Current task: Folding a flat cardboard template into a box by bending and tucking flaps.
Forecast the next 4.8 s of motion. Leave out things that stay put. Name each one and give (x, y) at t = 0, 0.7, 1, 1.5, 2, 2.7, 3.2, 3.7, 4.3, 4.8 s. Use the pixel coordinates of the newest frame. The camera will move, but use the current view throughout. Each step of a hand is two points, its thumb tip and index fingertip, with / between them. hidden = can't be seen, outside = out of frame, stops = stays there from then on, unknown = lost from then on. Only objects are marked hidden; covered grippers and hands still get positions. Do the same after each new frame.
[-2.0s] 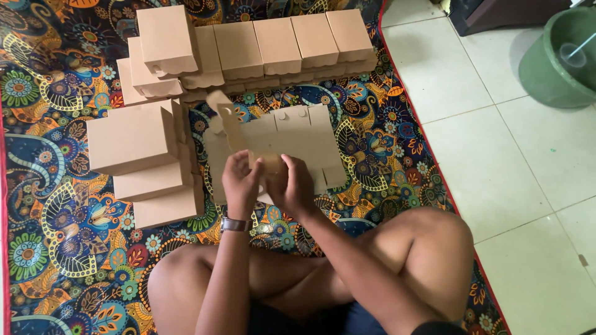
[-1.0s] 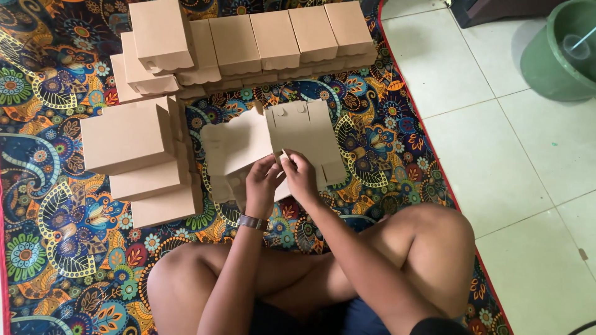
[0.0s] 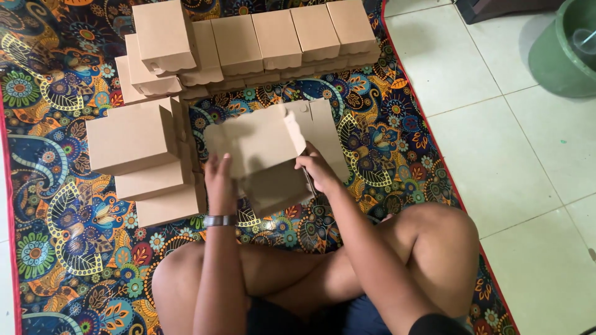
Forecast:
brown cardboard box with scalloped lid: (265, 158) (288, 162) (287, 158) (286, 155) (285, 156) (267, 166) (261, 167) (256, 159) (247, 161) (250, 161)
left hand: (227, 156)/(211, 156) (263, 158)/(263, 155) (260, 157)/(263, 154) (263, 158)/(263, 155) (272, 162)/(260, 152) (233, 155)/(221, 147) (261, 158)/(258, 160) (272, 161)/(275, 159) (268, 161)/(272, 156) (268, 164)/(266, 150)
right hand: (293, 169)/(290, 149) (272, 160)/(274, 159) (270, 163)/(271, 163) (269, 159)/(268, 159) (273, 161)/(272, 161) (297, 144)/(299, 142) (280, 153)/(278, 152) (277, 155)/(278, 157) (277, 157)/(278, 154) (278, 154)/(279, 151)

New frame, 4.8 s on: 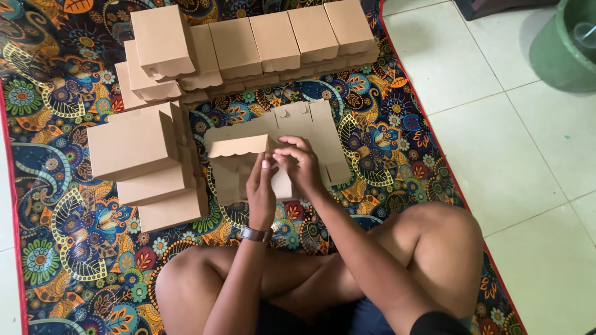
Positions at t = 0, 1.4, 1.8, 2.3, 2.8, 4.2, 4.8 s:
brown cardboard box with scalloped lid: (246, 163) (272, 167) (278, 153) (278, 160) (282, 158) (203, 25) (202, 28)
left hand: (264, 165)/(262, 151) (240, 165)/(227, 142) (246, 167)/(244, 142) (250, 172)/(253, 164) (251, 170)/(245, 161) (266, 160)/(258, 147) (268, 160)/(261, 151)
right hand: (274, 155)/(275, 152) (299, 133)/(298, 115) (311, 141)/(299, 127) (314, 158)/(307, 155) (315, 150)/(303, 144) (227, 42)/(244, 49) (228, 43)/(241, 50)

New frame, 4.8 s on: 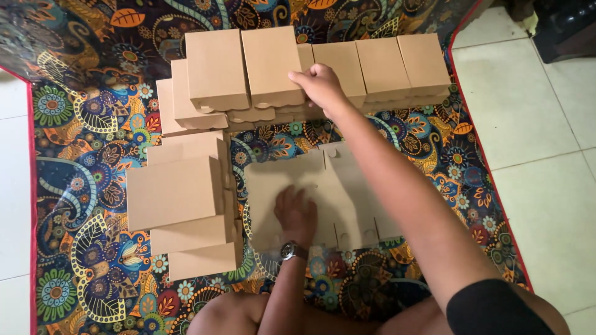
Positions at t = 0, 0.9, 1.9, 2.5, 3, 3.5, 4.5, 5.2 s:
brown cardboard box with scalloped lid: (272, 65) (274, 65) (308, 101) stops
die-cut cardboard box template: (317, 194) (317, 194) (317, 194) (317, 194) (333, 204) (332, 210) (368, 225) (341, 215)
left hand: (312, 202)/(304, 191) (313, 204)/(307, 195) (325, 237)/(325, 215) (323, 239)/(322, 219) (327, 242)/(325, 223) (370, 271)/(364, 263) (360, 259)/(364, 232) (323, 238)/(316, 231)
right hand: (292, 76)/(303, 83) (238, 97)/(229, 87) (355, 233)/(350, 215) (350, 231)/(346, 219) (357, 216)/(357, 214) (357, 233)/(354, 229) (400, 185)/(394, 190) (349, 258)/(342, 251)

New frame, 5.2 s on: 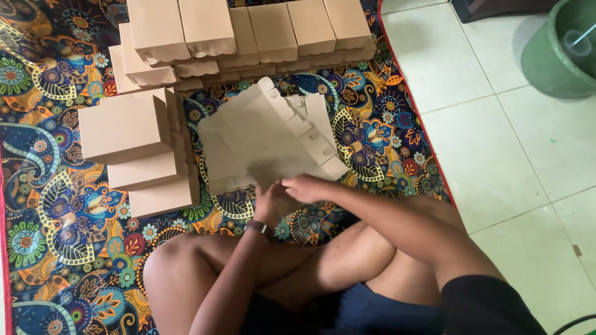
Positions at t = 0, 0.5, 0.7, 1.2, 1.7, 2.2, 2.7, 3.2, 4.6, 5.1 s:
die-cut cardboard box template: (270, 140) (277, 140) (275, 141) (274, 140) (271, 142) (275, 140) (282, 166) (286, 164) (289, 157) (283, 177)
left hand: (275, 182)/(270, 180) (257, 182)/(256, 178) (260, 176)/(247, 167) (270, 190)/(275, 175) (278, 197)/(275, 172) (282, 194)/(277, 169) (265, 177)/(257, 176) (264, 168)/(259, 156) (261, 174)/(258, 177) (244, 169)/(236, 163)
right hand: (291, 189)/(288, 187) (322, 162)/(328, 147) (316, 168)/(316, 154) (314, 185)/(296, 166) (315, 191)/(292, 167) (306, 185)/(287, 170) (315, 174)/(309, 169) (298, 158)/(302, 149) (309, 151)/(305, 153) (321, 150)/(318, 142)

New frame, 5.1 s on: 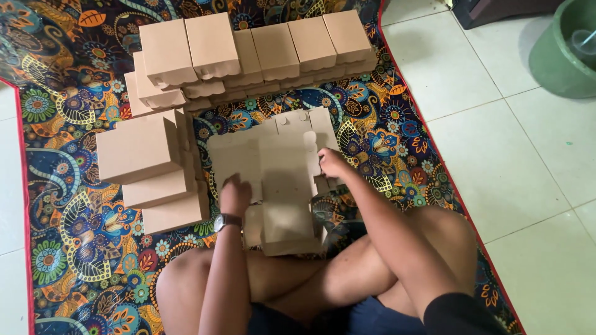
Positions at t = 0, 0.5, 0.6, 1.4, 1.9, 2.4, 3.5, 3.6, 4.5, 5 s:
die-cut cardboard box template: (287, 191) (290, 192) (290, 192) (295, 198) (293, 199) (292, 197) (288, 185) (290, 176) (280, 187) (275, 183)
left hand: (248, 184)/(241, 179) (277, 180)/(274, 171) (281, 180)/(273, 169) (272, 177)/(266, 158) (262, 178)/(244, 157) (252, 166)/(256, 161) (251, 155)/(242, 156) (256, 156)/(245, 156) (297, 191)/(272, 175) (299, 201)/(271, 182)
right hand: (322, 162)/(319, 155) (305, 168)/(297, 157) (305, 168)/(298, 157) (298, 175)/(298, 150) (315, 159)/(317, 134) (311, 150)/(303, 144) (307, 131)/(309, 134) (314, 124)/(314, 126) (296, 181)/(289, 166) (271, 173)/(270, 161)

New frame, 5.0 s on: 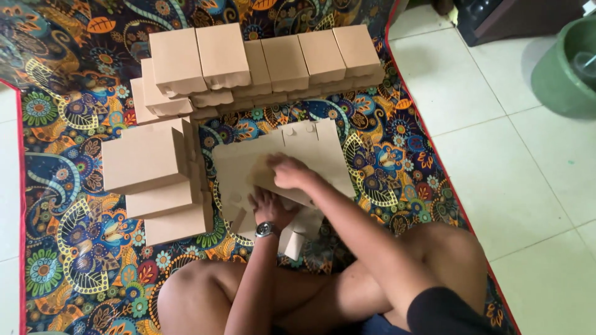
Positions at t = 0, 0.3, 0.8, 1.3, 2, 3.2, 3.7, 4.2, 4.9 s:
die-cut cardboard box template: (279, 189) (282, 191) (284, 189) (297, 178) (291, 184) (296, 194) (292, 198) (290, 169) (286, 170)
left hand: (303, 208)/(275, 188) (298, 209)/(272, 185) (305, 207)/(287, 190) (304, 217)/(287, 185) (305, 210)/(293, 196) (303, 220)/(293, 200) (303, 231)/(288, 217) (301, 225)/(291, 214) (293, 212)/(283, 188)
right hand: (275, 179)/(274, 167) (288, 176)/(276, 162) (290, 181)/(291, 162) (324, 148)/(323, 148) (301, 213)/(301, 199) (333, 186)/(326, 182) (301, 230)/(310, 229) (318, 223)/(310, 211) (310, 207)/(308, 181)

